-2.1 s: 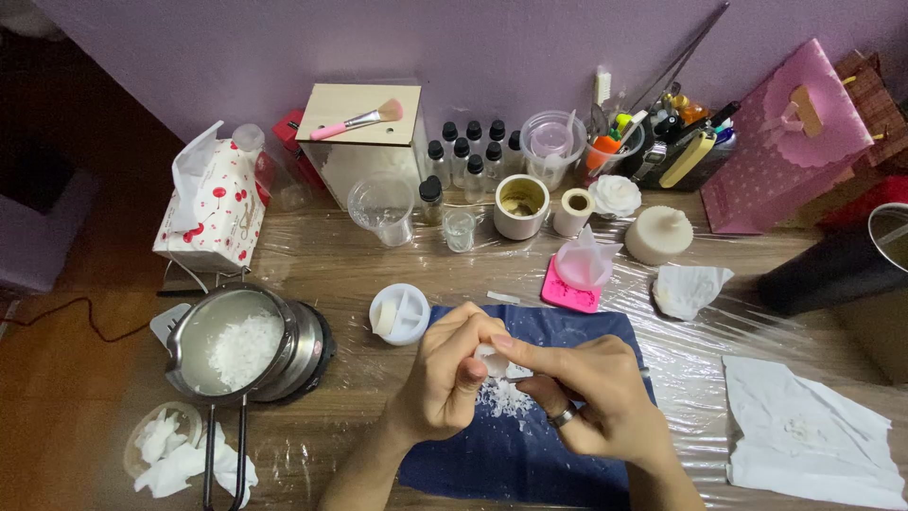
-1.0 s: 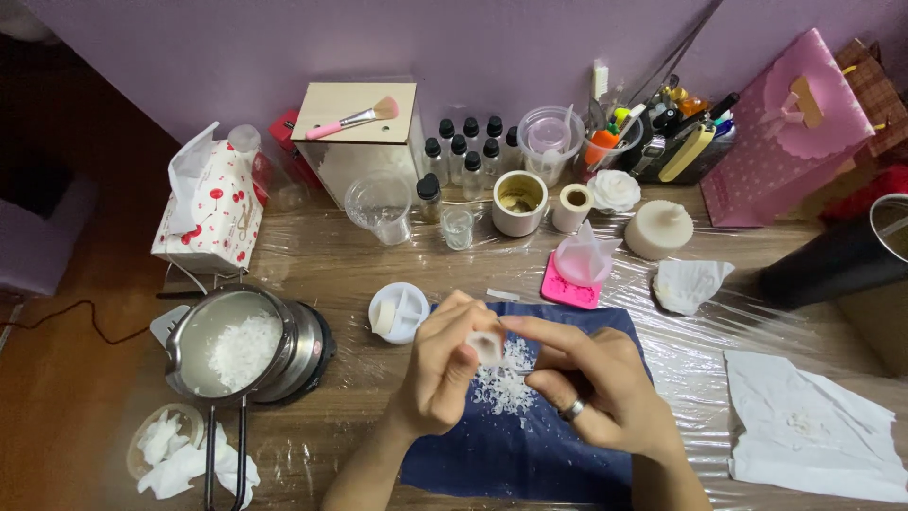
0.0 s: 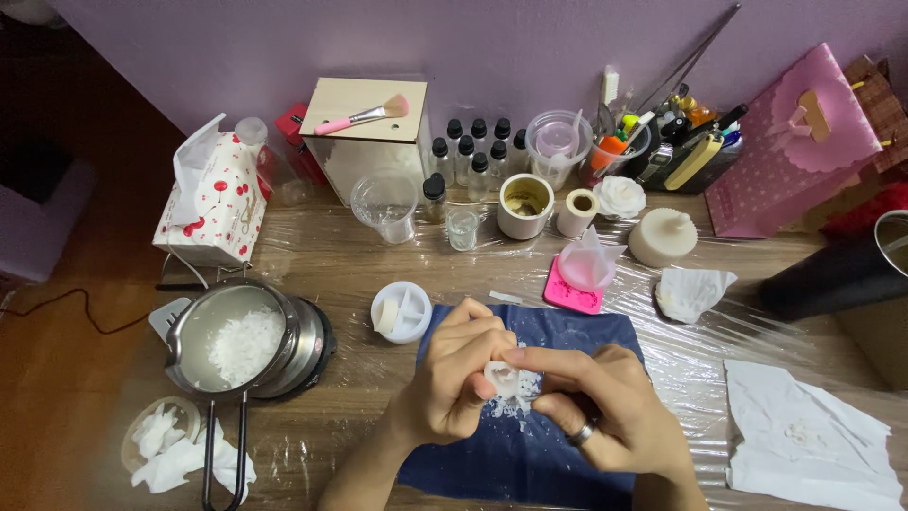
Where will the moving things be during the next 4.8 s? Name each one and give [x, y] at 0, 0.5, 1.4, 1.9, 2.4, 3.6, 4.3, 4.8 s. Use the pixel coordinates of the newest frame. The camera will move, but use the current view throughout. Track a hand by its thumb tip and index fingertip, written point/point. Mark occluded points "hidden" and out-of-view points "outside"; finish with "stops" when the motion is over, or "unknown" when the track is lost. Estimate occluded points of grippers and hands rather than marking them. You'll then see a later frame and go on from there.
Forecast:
small carved white wax piece: [501, 376] [499, 390] [503, 402] [499, 366] [511, 379] hidden hidden [489, 235]
metal carving tool: [529, 396] [526, 408] [532, 390] [535, 381] hidden [526, 339] [537, 290] [514, 288]
left hand: [484, 391]/[509, 373] [484, 415]/[501, 382] [489, 422]/[508, 391] [502, 395]/[501, 358] [512, 398]/[498, 374] [479, 294]/[472, 297] [506, 273]/[515, 264] [489, 244]/[498, 215]
right hand: [538, 403]/[512, 359] [536, 408]/[510, 375] [568, 410]/[517, 390] [570, 397]/[519, 357] [569, 369]/[523, 346] [546, 345]/[552, 345] [543, 313]/[544, 297] [528, 303]/[525, 291]

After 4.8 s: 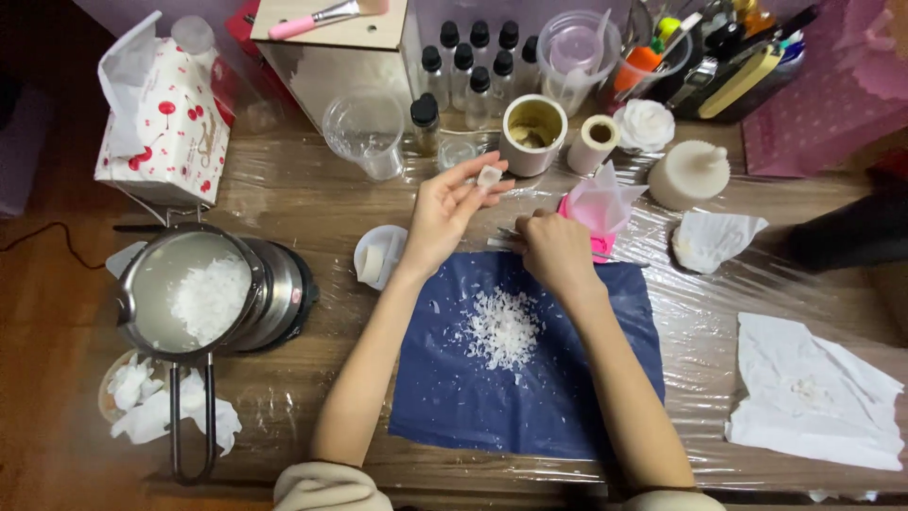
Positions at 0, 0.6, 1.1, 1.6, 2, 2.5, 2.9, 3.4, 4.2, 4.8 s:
small carved white wax piece: [488, 177] [514, 202] [516, 237] [506, 253] [488, 289] [464, 337] stops
metal carving tool: [514, 234] [622, 241] [695, 240] [705, 244] [704, 243] [671, 238] [667, 235] [657, 246] [650, 247] [646, 249]
small translucent strip: [501, 243] [568, 218] [540, 241] [540, 260] [535, 255] hidden hidden hidden hidden hidden
left hand: [488, 188]/[499, 152] [512, 196]/[526, 177] [535, 241]/[534, 217] [541, 264]/[516, 234] [537, 256]/[521, 229] [536, 249]/[539, 271] [531, 240]/[535, 268] [526, 234]/[531, 268] [531, 235]/[536, 271] [532, 234]/[538, 274]
right hand: [529, 251]/[526, 237] [577, 207]/[573, 198] [567, 212]/[552, 225] [582, 241]/[562, 246] [575, 240]/[559, 245] [573, 241]/[542, 246] [567, 241]/[540, 240] [567, 254]/[531, 255] stops

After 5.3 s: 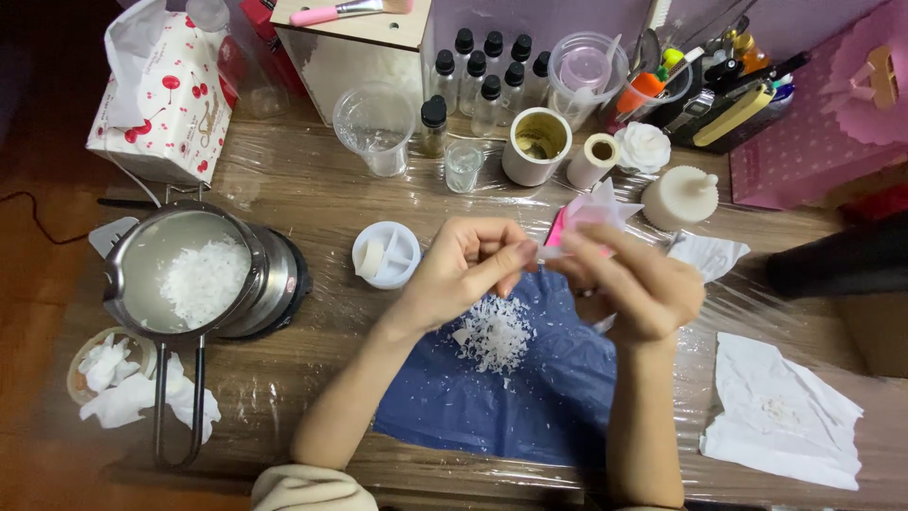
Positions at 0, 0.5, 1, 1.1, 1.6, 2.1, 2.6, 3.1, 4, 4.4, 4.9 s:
white wax wedge: [370, 258] [370, 258] [370, 258] [370, 258] [370, 258] [379, 234] [390, 203] [476, 226] [487, 249] [499, 244] [519, 256]
metal carving tool: [668, 247] [643, 279] [659, 284] [657, 287] [657, 286] [653, 288] [658, 301] hidden hidden [658, 320] [639, 292]
left hand: [535, 245]/[534, 273] [482, 225]/[501, 196] [467, 321]/[477, 302] [458, 326]/[474, 303] [487, 232]/[500, 205] [386, 256]/[362, 211] [390, 202]/[398, 174] [472, 191]/[501, 196] [494, 210]/[507, 213] [519, 227]/[530, 236] [526, 256]/[560, 225]
right hand: [579, 240]/[563, 238] [618, 220]/[611, 210] [650, 223]/[624, 212] [655, 225]/[624, 211] [646, 215]/[627, 212] [620, 224]/[617, 227] [630, 297]/[607, 237] [572, 260]/[565, 262] [651, 278]/[633, 251] [617, 299]/[618, 287] [620, 276]/[614, 269]

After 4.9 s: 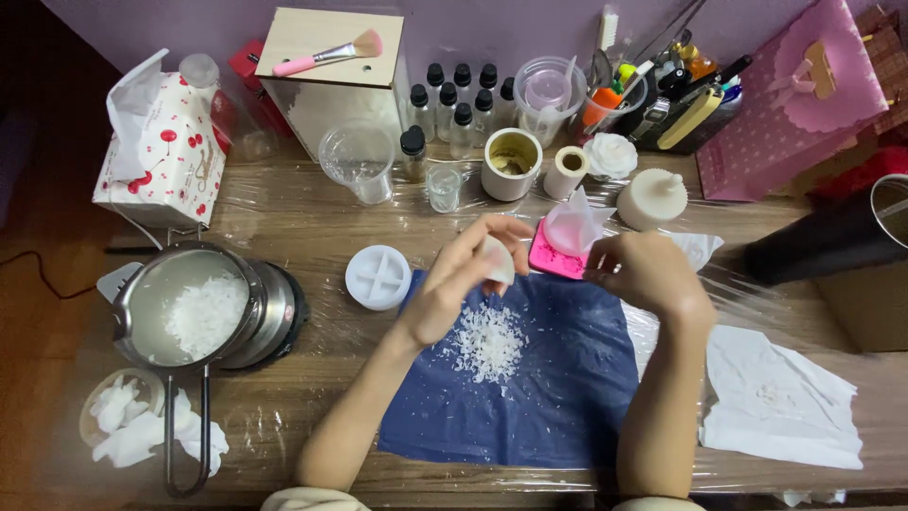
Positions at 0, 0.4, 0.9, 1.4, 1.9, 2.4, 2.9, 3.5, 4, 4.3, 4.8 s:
white wax wedge: [495, 261] [492, 262] [486, 259] [484, 274] [467, 268] [471, 275] [474, 290] [469, 296] [454, 291] [452, 292] [443, 285]
metal carving tool: [610, 285] [596, 266] [579, 244] [534, 283] [527, 279] [519, 307] [525, 319] [525, 320] [515, 315] stops
left hand: [499, 260]/[530, 231] [534, 290]/[523, 236] [518, 276]/[506, 223] [527, 298]/[505, 271] [522, 298]/[486, 236] [532, 327]/[486, 266] [536, 338]/[484, 280] [533, 331]/[481, 282] [532, 323]/[487, 267] [530, 325]/[481, 273] [524, 325]/[477, 275]
right hand: [601, 276]/[595, 270] [555, 287]/[558, 284] [569, 242]/[564, 243] [562, 294]/[544, 293] [555, 308]/[531, 275] [541, 316]/[526, 310] [551, 327]/[538, 324] [548, 326]/[537, 328] [551, 317]/[532, 319] [552, 317]/[542, 321] [542, 318]/[547, 323]

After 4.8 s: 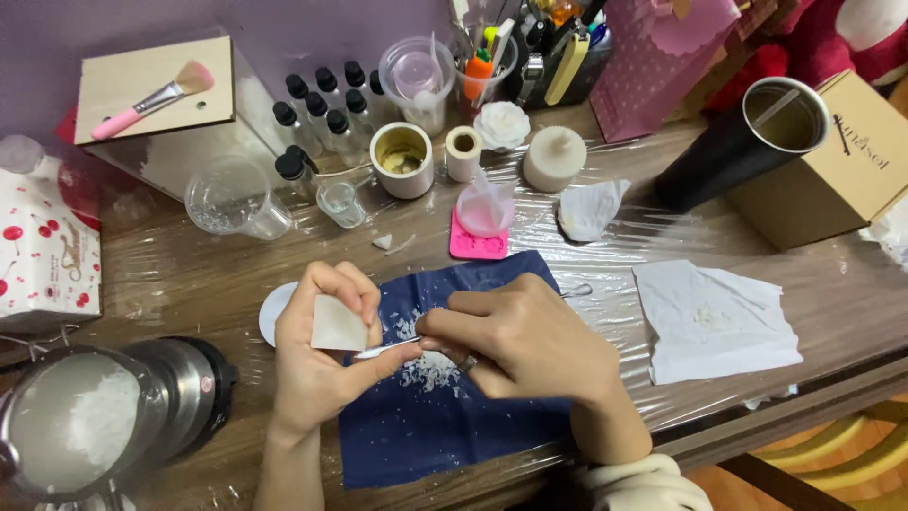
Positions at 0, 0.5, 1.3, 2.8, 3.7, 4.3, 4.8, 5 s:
white wax wedge: [338, 325] [342, 340] [330, 366] [354, 384] [325, 348] [333, 348] [331, 364] [331, 370]
metal carving tool: [404, 342] [413, 351] [421, 361] [421, 352] [422, 341] [412, 355] [415, 368] [415, 372]
left hand: [419, 350]/[353, 314] [432, 359]/[369, 325] [413, 393]/[346, 349] [416, 366]/[374, 371] [383, 380]/[339, 331] [416, 384]/[356, 326] [411, 404]/[356, 342] [412, 399]/[361, 344]
right hand: [433, 338]/[443, 340] [453, 347]/[428, 343] [443, 363]/[428, 359] [479, 345]/[424, 347] [441, 343]/[432, 343] [433, 355]/[422, 357] [435, 366]/[424, 365] [440, 363]/[423, 366]

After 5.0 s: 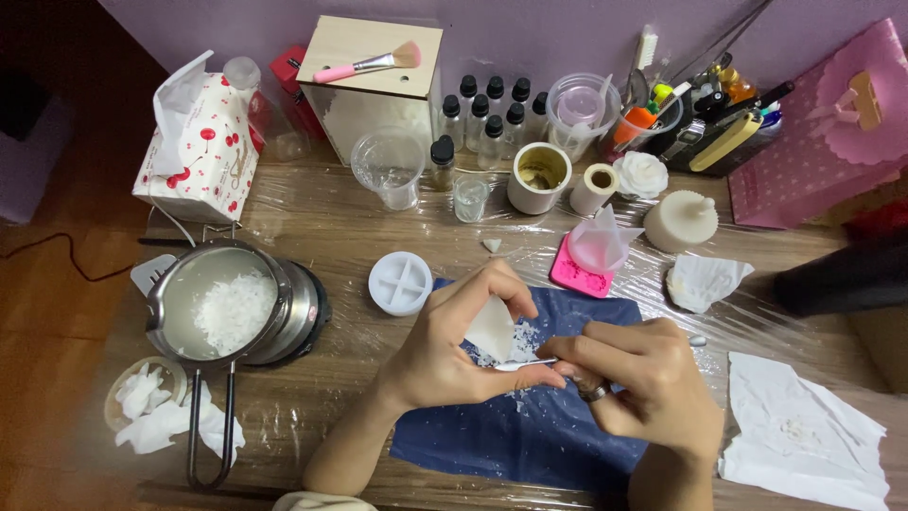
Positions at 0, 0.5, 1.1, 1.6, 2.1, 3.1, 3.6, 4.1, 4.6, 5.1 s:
white wax wedge: [491, 329] [489, 341] [487, 343] [486, 327] [489, 338] [494, 354] [498, 321] [494, 334] [496, 321] [491, 336]
metal carving tool: [542, 362] [545, 367] [546, 363] [548, 366] [547, 363] [549, 346] [553, 335] [549, 339] [554, 327] [548, 346]
left hand: [558, 382]/[525, 316] [561, 388]/[515, 330] [561, 388]/[509, 327] [552, 407]/[507, 315] [560, 388]/[512, 326] [544, 347]/[559, 319] [562, 359]/[525, 296] [557, 349]/[523, 309] [562, 347]/[522, 295] [558, 368]/[517, 314]
right hand: [572, 362]/[548, 360] [604, 368]/[549, 360] [604, 372]/[551, 358] [575, 361]/[551, 363] [568, 362]/[553, 371] [580, 344]/[549, 341] [574, 335]/[550, 334] [595, 344]/[549, 340] [582, 327]/[555, 327] [576, 349]/[553, 350]

